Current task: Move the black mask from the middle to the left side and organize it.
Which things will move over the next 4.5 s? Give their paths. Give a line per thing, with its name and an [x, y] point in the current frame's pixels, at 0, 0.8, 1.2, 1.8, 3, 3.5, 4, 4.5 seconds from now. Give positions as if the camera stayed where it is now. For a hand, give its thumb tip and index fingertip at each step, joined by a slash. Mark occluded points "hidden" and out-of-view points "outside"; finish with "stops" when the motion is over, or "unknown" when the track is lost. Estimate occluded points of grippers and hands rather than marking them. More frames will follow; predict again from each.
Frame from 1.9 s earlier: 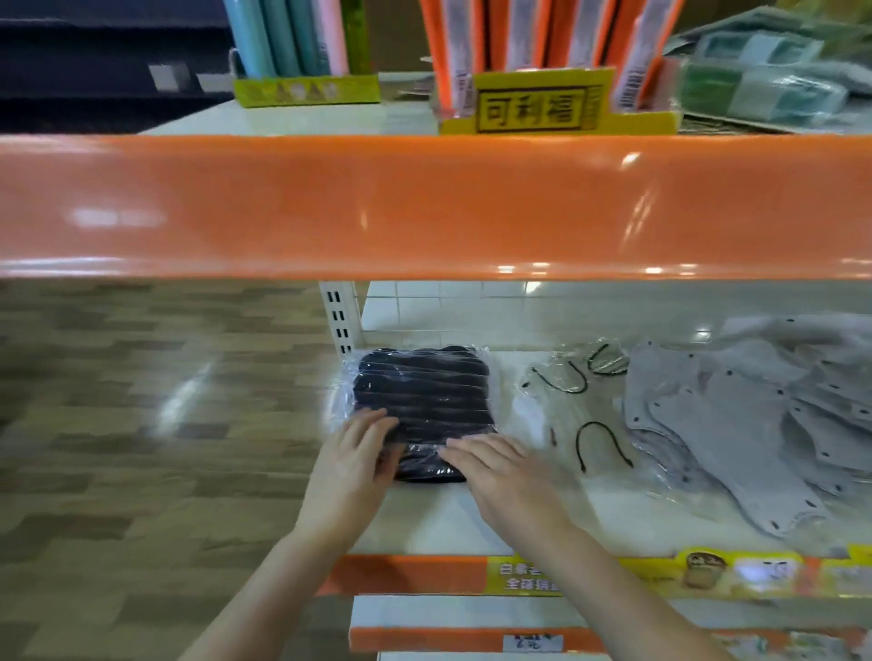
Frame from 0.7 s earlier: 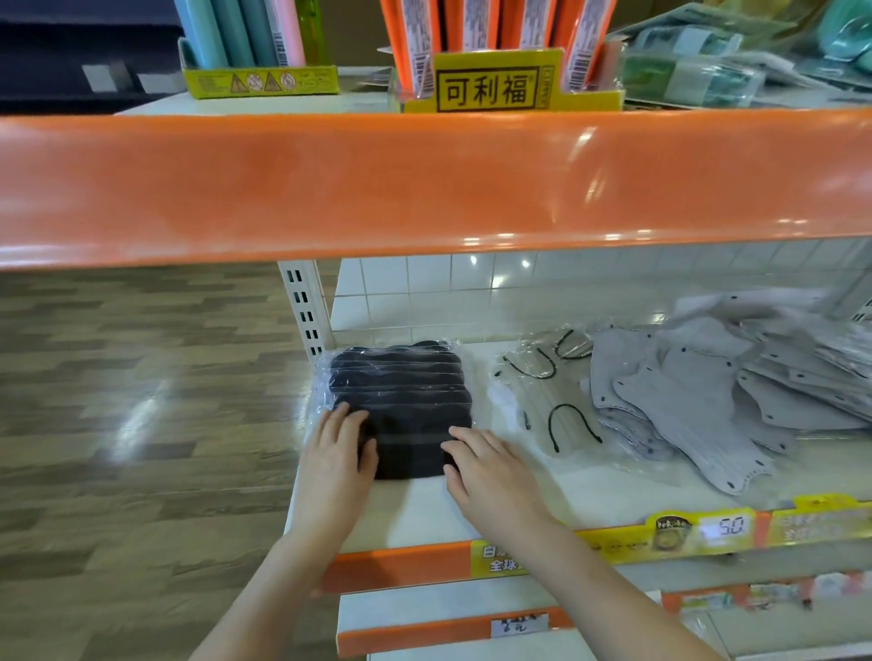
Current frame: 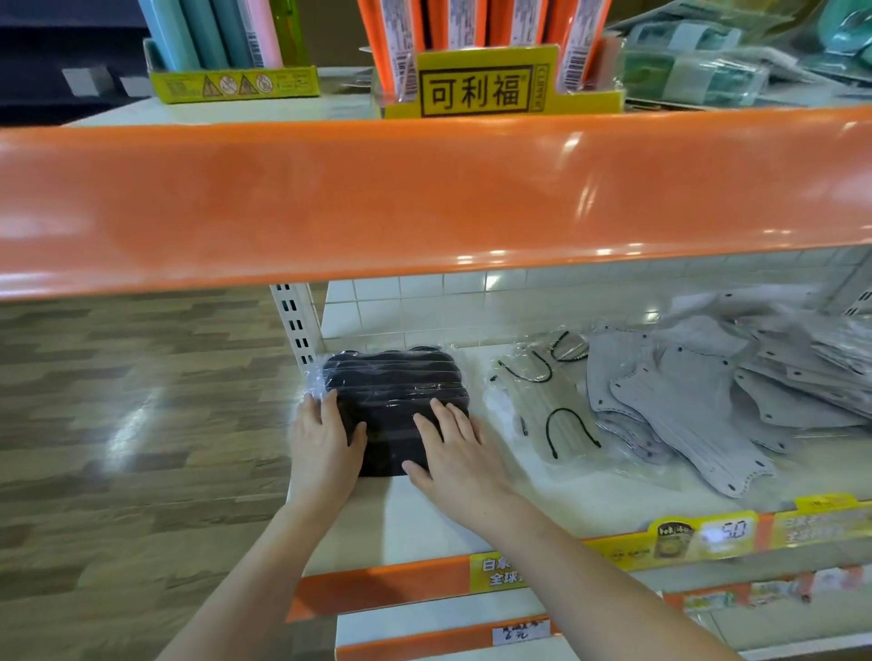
black mask in clear wrapper: hidden hidden [672, 445] [680, 371] [429, 436] [412, 443] [416, 440] [429, 451]
left hand: [355, 433]/[335, 400] [585, 438]/[582, 428] [649, 447]/[642, 445] [629, 391]/[600, 339] [365, 425]/[358, 400] [414, 480]/[408, 483] [421, 454]/[401, 464] [586, 436]/[583, 409]
right hand: [408, 455]/[419, 407] [629, 436]/[630, 425] [660, 496]/[686, 458] [709, 392]/[710, 399] [487, 472]/[456, 439] [442, 485]/[438, 465] [457, 465]/[446, 451] [624, 429]/[614, 416]

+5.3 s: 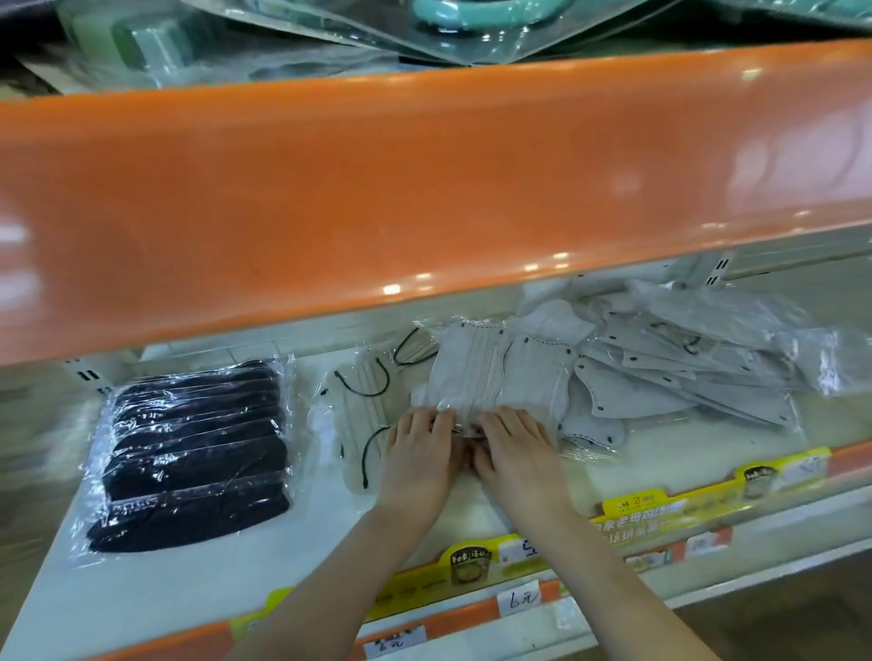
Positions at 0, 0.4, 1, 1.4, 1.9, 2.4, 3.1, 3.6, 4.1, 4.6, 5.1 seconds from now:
black mask in clear wrapper: [466, 439] [464, 445] [445, 399] [367, 422] [251, 443] [185, 504] [183, 507] [173, 513] [173, 511] [178, 509] [168, 523]
left hand: [459, 442]/[451, 413] [469, 442]/[464, 430] [354, 392]/[358, 389] [276, 435]/[282, 426] [178, 465]/[175, 448] [146, 520]/[163, 511] [116, 578]/[165, 545] [100, 478]/[101, 450] [92, 447]/[88, 424] [117, 448]/[110, 412] [120, 478]/[103, 445]
right hand: [482, 447]/[479, 433] [482, 429]/[483, 436] [530, 377]/[525, 376] [451, 378]/[450, 366] [343, 462]/[305, 440] [242, 520]/[221, 508] [211, 539]/[221, 522] [184, 541]/[188, 487] [234, 453]/[274, 409] [229, 432]/[262, 390] [169, 528]/[187, 467]

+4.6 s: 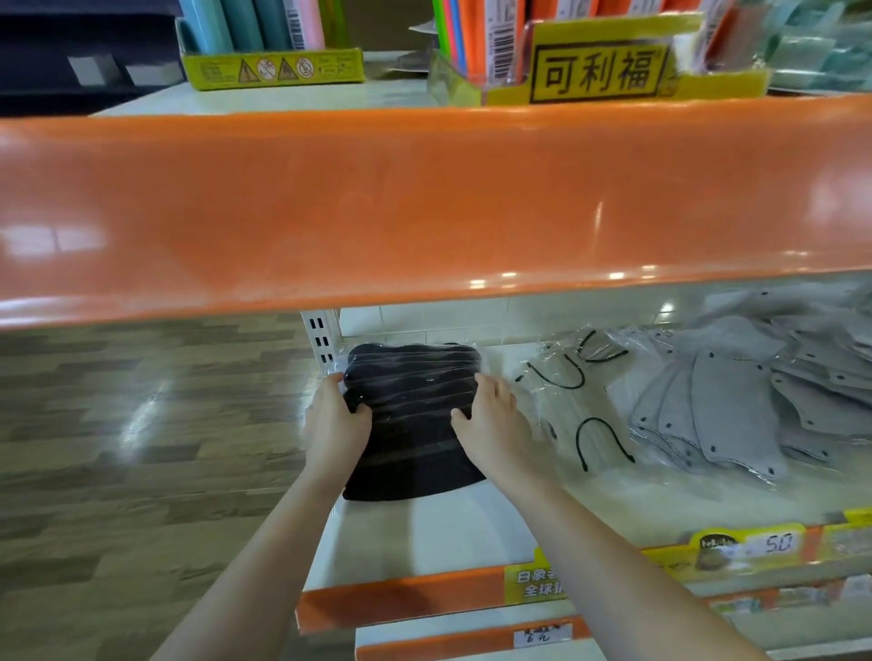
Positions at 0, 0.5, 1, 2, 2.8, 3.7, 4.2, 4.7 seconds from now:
black mask in clear wrapper: hidden hidden hidden hidden [695, 467] [625, 395] [511, 432] [442, 458]
left hand: [357, 405]/[345, 374] [357, 433]/[343, 402] [407, 482]/[392, 467] [667, 461]/[666, 447] [700, 477]/[683, 438] [628, 396]/[626, 376] [508, 443]/[498, 423] [455, 478]/[423, 461]
right hand: [462, 401]/[481, 369] [424, 479]/[427, 429] [425, 472]/[432, 430] [704, 489]/[701, 457] [739, 500]/[730, 456] [725, 408]/[718, 402] [623, 460]/[590, 448] [506, 484]/[478, 475]

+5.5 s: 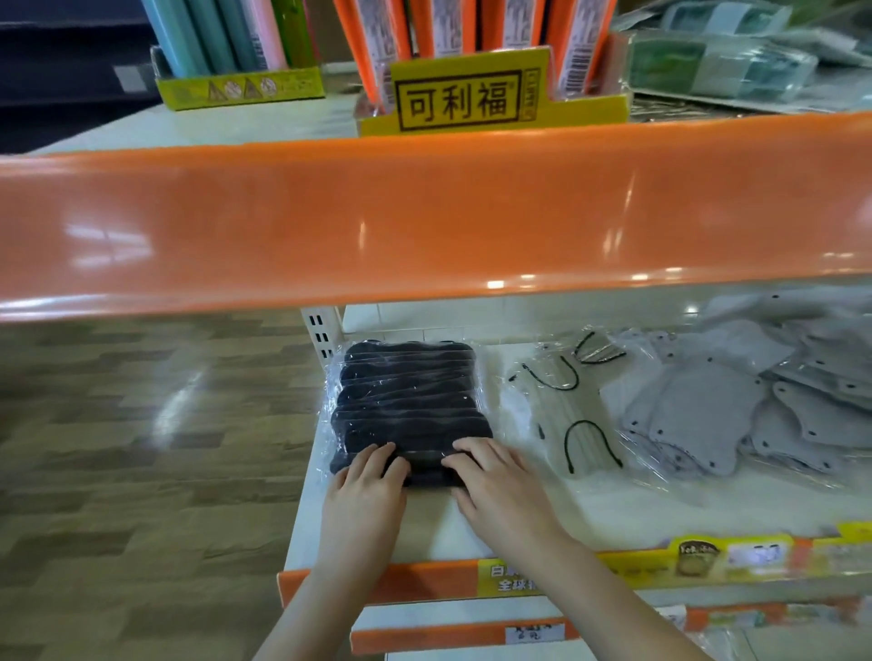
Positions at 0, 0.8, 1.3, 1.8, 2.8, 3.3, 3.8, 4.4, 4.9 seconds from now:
black mask in clear wrapper: [414, 455] [413, 450] [449, 462] [449, 462] [449, 462] [449, 462] [449, 462] [449, 462] hidden
black mask in clear wrapper: hidden hidden hidden [698, 463] [840, 417] [707, 409] [635, 418] [467, 413] [430, 474]
left hand: [396, 492]/[400, 485] [434, 480]/[437, 481] [569, 470]/[570, 472] [666, 480]/[659, 468] [731, 436]/[719, 371] [642, 417]/[644, 402] [630, 412]/[645, 428] [413, 435]/[431, 412] [389, 509]/[411, 480]
right hand: [456, 504]/[448, 469] [466, 470]/[453, 461] [643, 463]/[628, 450] [678, 481]/[697, 447] outside [777, 377]/[794, 347] [662, 443]/[655, 428] [522, 440]/[492, 419] [462, 508]/[447, 488]

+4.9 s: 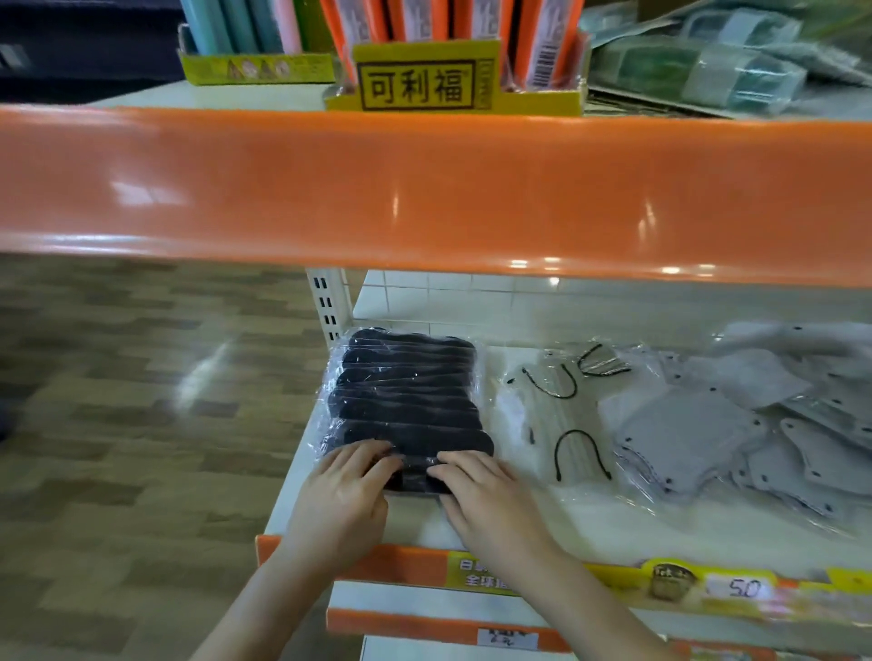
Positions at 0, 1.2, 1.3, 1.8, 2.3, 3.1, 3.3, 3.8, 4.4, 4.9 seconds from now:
black mask in clear wrapper: [411, 461] [380, 451] [381, 459] [381, 459] [381, 459] [381, 456] [385, 448] [385, 457] stops
left hand: [370, 490]/[395, 466] [355, 373]/[344, 354] [357, 365]/[342, 346] [368, 370]/[350, 336] [360, 368]/[332, 339] [382, 465]/[374, 429] [381, 454]/[371, 425] [441, 444]/[438, 432] [636, 490]/[626, 468] [659, 498]/[643, 487]
right hand: [441, 499]/[429, 478] [423, 425]/[445, 392] [451, 398]/[475, 385] [450, 381]/[470, 354] [454, 389]/[471, 364] [403, 452]/[414, 406] [411, 473]/[421, 433] [468, 442]/[471, 418] [666, 513]/[668, 467] [665, 515]/[672, 488]

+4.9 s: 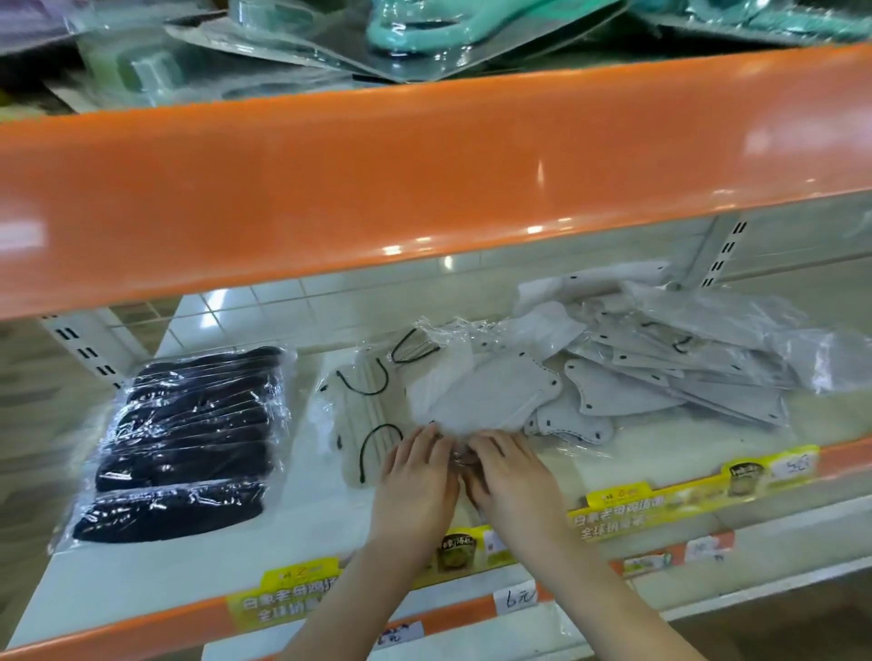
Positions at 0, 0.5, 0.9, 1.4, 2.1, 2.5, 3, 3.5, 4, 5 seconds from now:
black mask in clear wrapper: [463, 458] [467, 450] [440, 402] [343, 431] [164, 483] [160, 513] [169, 496] [167, 504] [163, 512] [163, 512]
left hand: [450, 471]/[448, 461] [460, 447]/[467, 442] [381, 384]/[393, 372] [297, 405]/[294, 379] [114, 492]/[132, 484] [140, 545]/[141, 527] [140, 531]/[157, 516] [152, 505]/[159, 508] [171, 431]/[165, 408] [159, 410]/[156, 415]
right hand: [469, 482]/[470, 456] [478, 446]/[475, 448] [503, 384]/[507, 351] [413, 434]/[402, 421] [247, 493]/[196, 480] [178, 542]/[184, 536] [180, 534]/[204, 509] [176, 508]/[201, 493] [192, 439]/[210, 393] [213, 465]/[232, 426]

